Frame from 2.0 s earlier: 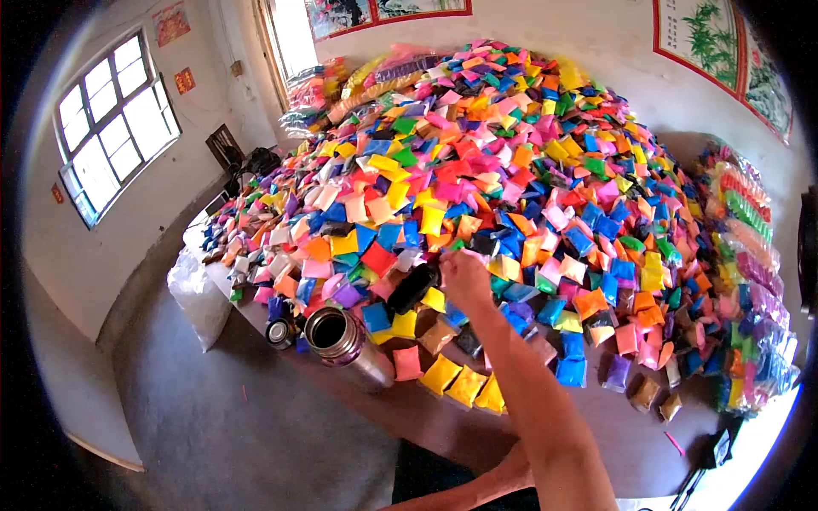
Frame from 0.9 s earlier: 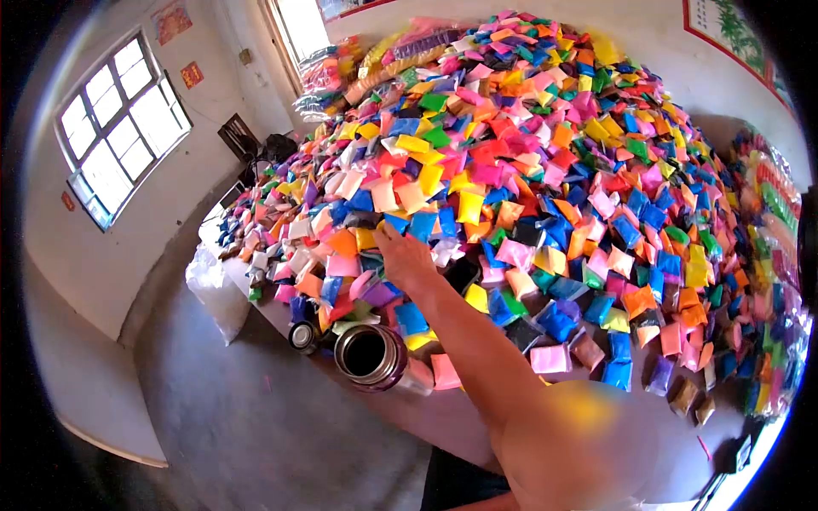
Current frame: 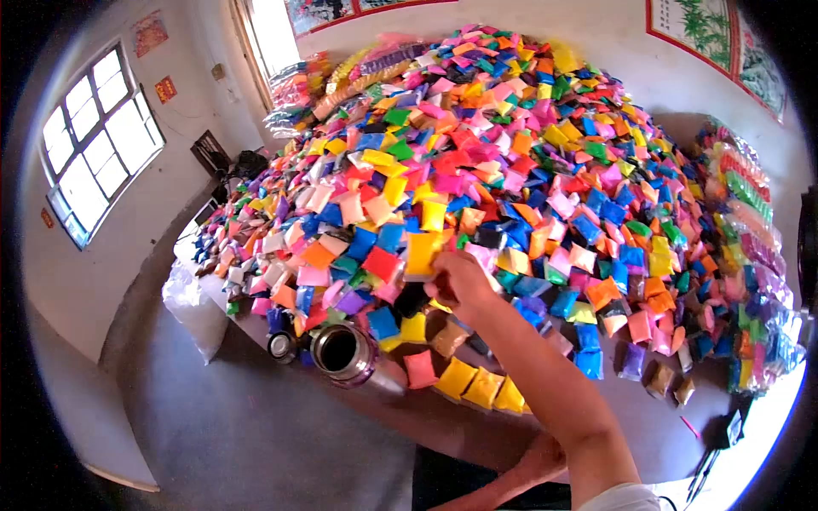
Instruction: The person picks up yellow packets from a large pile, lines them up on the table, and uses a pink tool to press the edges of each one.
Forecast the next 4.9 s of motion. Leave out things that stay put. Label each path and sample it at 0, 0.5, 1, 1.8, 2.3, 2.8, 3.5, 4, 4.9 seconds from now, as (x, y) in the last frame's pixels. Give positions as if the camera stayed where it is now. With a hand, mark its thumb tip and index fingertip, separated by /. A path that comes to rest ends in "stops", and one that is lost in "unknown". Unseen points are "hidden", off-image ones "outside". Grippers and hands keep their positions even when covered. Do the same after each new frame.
yellow packet: (426, 253) (582, 367) (601, 429) (583, 461) (575, 464) (572, 467) (574, 466) (576, 467) (573, 481)
pink plastic tool: hidden (604, 364) (622, 436) (612, 454) (597, 456) (577, 467) (582, 447) (594, 436) (583, 459)
left hand: (576, 449)/(574, 442) (583, 442)/(573, 446) (589, 440)/(581, 437) (572, 466)/(566, 483) (568, 471)/(560, 489) (564, 476)/(554, 492) (570, 471)/(555, 493) (570, 473)/(554, 493) (572, 485)/(558, 487)
right hand: (435, 254)/(424, 258) (583, 363)/(575, 373) (604, 430)/(597, 431) (616, 456)/(607, 456) (604, 457)/(603, 453) (582, 467)/(588, 467) (587, 448)/(593, 449) (601, 440)/(607, 441) (580, 462)/(594, 456)

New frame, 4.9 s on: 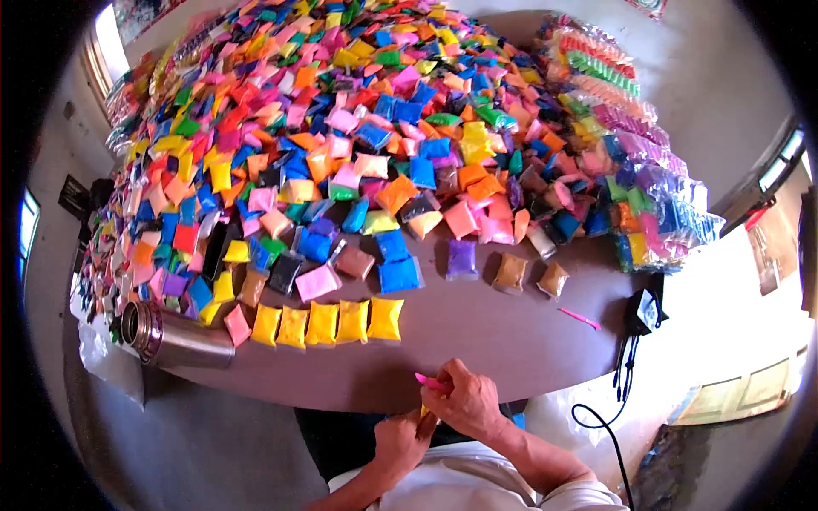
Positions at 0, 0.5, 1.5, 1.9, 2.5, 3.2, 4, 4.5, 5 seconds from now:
yellow packet: (424, 410) (419, 392) (421, 385) (423, 385) (423, 385) (419, 386) (434, 329) (417, 318) (415, 319)
pink plastic tool: (431, 382) (434, 373) (425, 389) (429, 381) (422, 384) (467, 350) (452, 319) (432, 306) (465, 289)
left hand: (437, 413)/(424, 418) (415, 409)/(431, 428) (424, 403)/(436, 426) (428, 403)/(436, 427) (430, 403)/(434, 426) (419, 401)/(425, 428) (396, 389)/(404, 421) (308, 347)/(319, 377) (349, 365)/(338, 377)
right hand: (428, 387)/(445, 377) (435, 382)/(443, 374) (433, 387)/(447, 387) (439, 383)/(453, 386) (433, 382)/(447, 383) (478, 350)/(488, 355) (447, 323)/(456, 323) (426, 313)/(437, 297) (467, 289)/(471, 292)

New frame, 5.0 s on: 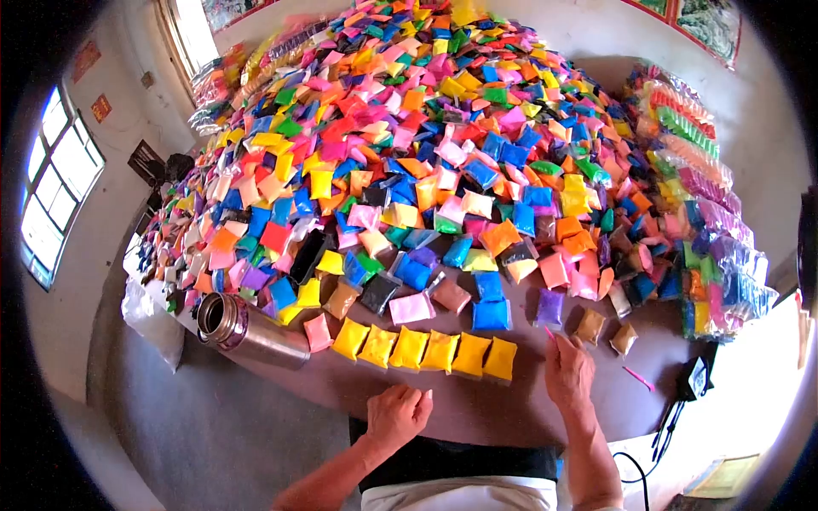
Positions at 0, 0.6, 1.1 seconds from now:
pink plastic tool: (552, 339) (586, 374) (590, 381)
right hand: (553, 338)/(555, 341) (584, 371)/(594, 354) (449, 235)/(447, 209)

